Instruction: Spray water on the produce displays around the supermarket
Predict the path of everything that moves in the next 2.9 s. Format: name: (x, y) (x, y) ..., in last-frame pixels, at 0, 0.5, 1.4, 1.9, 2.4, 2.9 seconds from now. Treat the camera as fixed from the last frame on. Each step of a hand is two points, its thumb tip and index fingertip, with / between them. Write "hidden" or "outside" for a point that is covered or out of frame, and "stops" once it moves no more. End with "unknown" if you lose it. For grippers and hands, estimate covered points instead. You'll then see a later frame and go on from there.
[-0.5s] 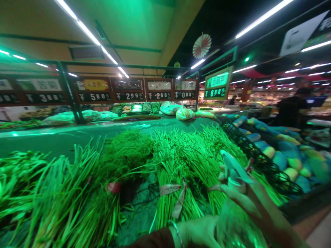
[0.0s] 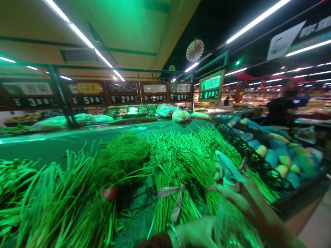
left hand: outside/(250, 242) (232, 239)/(241, 238) outside outside outside outside/(255, 246)

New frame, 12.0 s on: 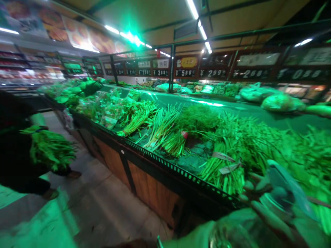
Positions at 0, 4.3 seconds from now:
clear spray bottle with teal trigger head: (261, 219) (222, 209)
left hand: outside/(238, 239) (198, 209)/(207, 200)
right hand: (242, 196)/(248, 186) (216, 176)/(220, 170)

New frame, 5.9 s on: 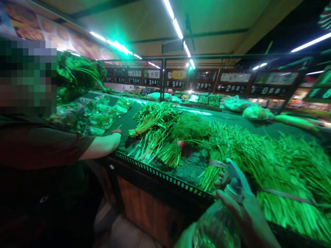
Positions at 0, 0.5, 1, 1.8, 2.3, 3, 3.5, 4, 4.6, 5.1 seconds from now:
clear spray bottle with teal trigger head: (222, 216) (225, 216) (233, 222) (240, 230) (238, 230) (237, 228) (247, 238) outside outside hidden
right hand: (215, 187)/(217, 176) (215, 188)/(216, 179) (224, 192)/(224, 184) (232, 198)/(237, 189) (231, 201)/(235, 196) (225, 203)/(234, 197) (233, 213)/(240, 208) (271, 231)/(272, 216) outside outside

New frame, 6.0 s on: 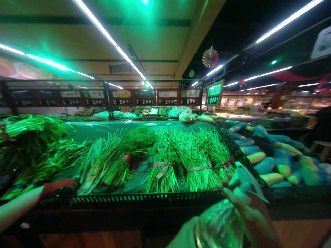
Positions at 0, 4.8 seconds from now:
clear spray bottle with teal trigger head: (228, 215) (298, 226)
right hand: (228, 192)/(227, 188) (268, 207)/(268, 200)

